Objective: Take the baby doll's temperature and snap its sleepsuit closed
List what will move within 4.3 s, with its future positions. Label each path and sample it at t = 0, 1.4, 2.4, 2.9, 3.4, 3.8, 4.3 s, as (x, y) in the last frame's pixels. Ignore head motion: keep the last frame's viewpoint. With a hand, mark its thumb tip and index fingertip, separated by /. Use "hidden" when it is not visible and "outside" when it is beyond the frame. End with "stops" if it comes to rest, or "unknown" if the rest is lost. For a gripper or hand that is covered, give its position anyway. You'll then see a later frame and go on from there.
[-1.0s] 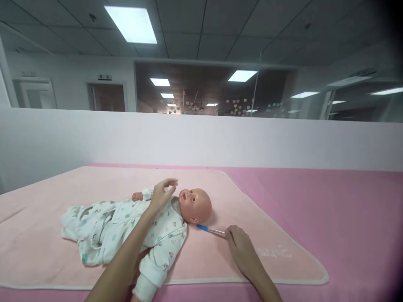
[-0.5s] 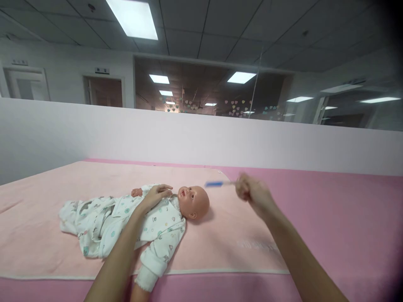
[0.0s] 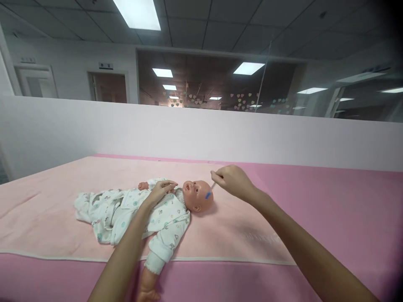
glass thermometer with blue cap: (212, 189) (209, 225) stops
white patterned baby sleepsuit: (131, 211) (131, 211) (135, 213) (130, 215) (139, 219) stops
right hand: (216, 167)/(235, 175) (210, 200)/(211, 209) (173, 195)/(168, 189) (172, 195)/(169, 187) (173, 194)/(169, 188) (163, 202)/(156, 201) (156, 203)/(155, 205)

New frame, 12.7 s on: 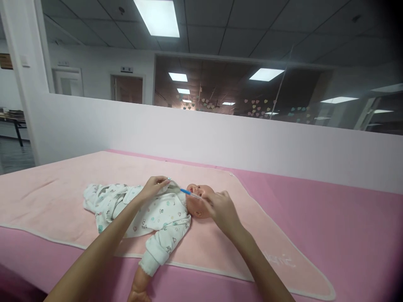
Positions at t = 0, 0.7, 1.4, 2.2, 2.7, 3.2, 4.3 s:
left hand: (171, 180)/(172, 184) (163, 184)/(169, 180) (159, 189)/(166, 189) (158, 190)/(166, 188) (157, 189)/(164, 186) stops
right hand: (202, 198)/(202, 204) (178, 183)/(177, 186) (204, 191)/(202, 189) (201, 182)/(197, 187) (218, 182)/(221, 178) (211, 182)/(206, 181) (206, 185)/(200, 187)

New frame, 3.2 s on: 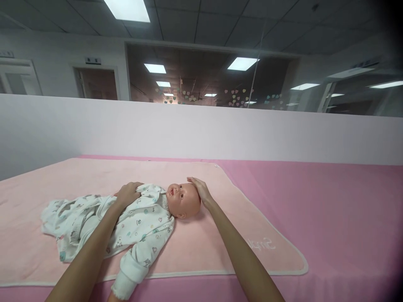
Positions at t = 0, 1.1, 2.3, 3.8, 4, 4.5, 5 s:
left hand: (137, 193)/(145, 186) (137, 193)/(146, 185) (137, 193)/(147, 185) (137, 193)/(147, 184) (137, 193)/(147, 184) (138, 192)/(146, 184) (137, 179)/(142, 174)
right hand: (192, 178)/(188, 178) (187, 182)/(182, 184) (192, 180)/(191, 174) (190, 177)/(187, 178) (190, 178)/(185, 183) (191, 179)/(185, 186) (190, 180)/(187, 186)

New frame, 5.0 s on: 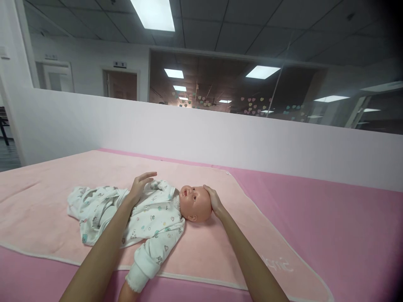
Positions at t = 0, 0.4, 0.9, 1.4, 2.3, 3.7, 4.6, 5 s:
glass thermometer with blue cap: hidden hidden hidden (182, 183) (207, 235) (208, 231) stops
white patterned baby sleepsuit: (136, 217) (125, 216) (137, 219) stops
left hand: (153, 177)/(156, 173) (170, 199)/(175, 192) (162, 180)/(166, 181) (162, 179)/(166, 180) (165, 186)/(167, 185) (164, 192)/(166, 192) (162, 197)/(168, 190) (163, 195)/(167, 189)
right hand: (203, 185)/(199, 190) (198, 186)/(194, 187) (170, 187)/(168, 192) (198, 185)/(195, 182) (222, 228)/(225, 243) (165, 195)/(161, 193) (164, 197)/(161, 194) (166, 197)/(162, 196)

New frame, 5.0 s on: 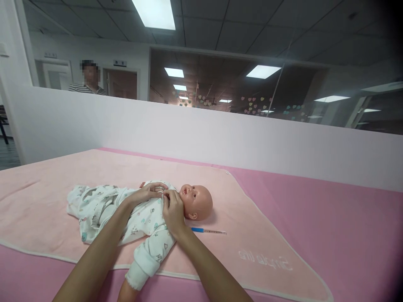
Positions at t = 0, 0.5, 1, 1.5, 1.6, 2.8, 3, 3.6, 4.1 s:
white patterned baby sleepsuit: (137, 217) (136, 217) (136, 217) (134, 217) (131, 217) (129, 221) stops
left hand: (162, 194)/(167, 188) (163, 195)/(169, 189) (163, 199)/(168, 190) (159, 196)/(166, 189) (153, 200)/(162, 191) (153, 204)/(151, 204) (152, 203)/(151, 201) (149, 200)/(148, 199) (149, 197)/(152, 197)
right hand: (166, 196)/(162, 195) (168, 198)/(163, 198) (170, 194)/(165, 194) (165, 195)/(159, 191) (168, 195)/(160, 191) (155, 200)/(154, 201) (156, 197)/(154, 200) (152, 200)/(149, 200) (149, 201)/(148, 200)

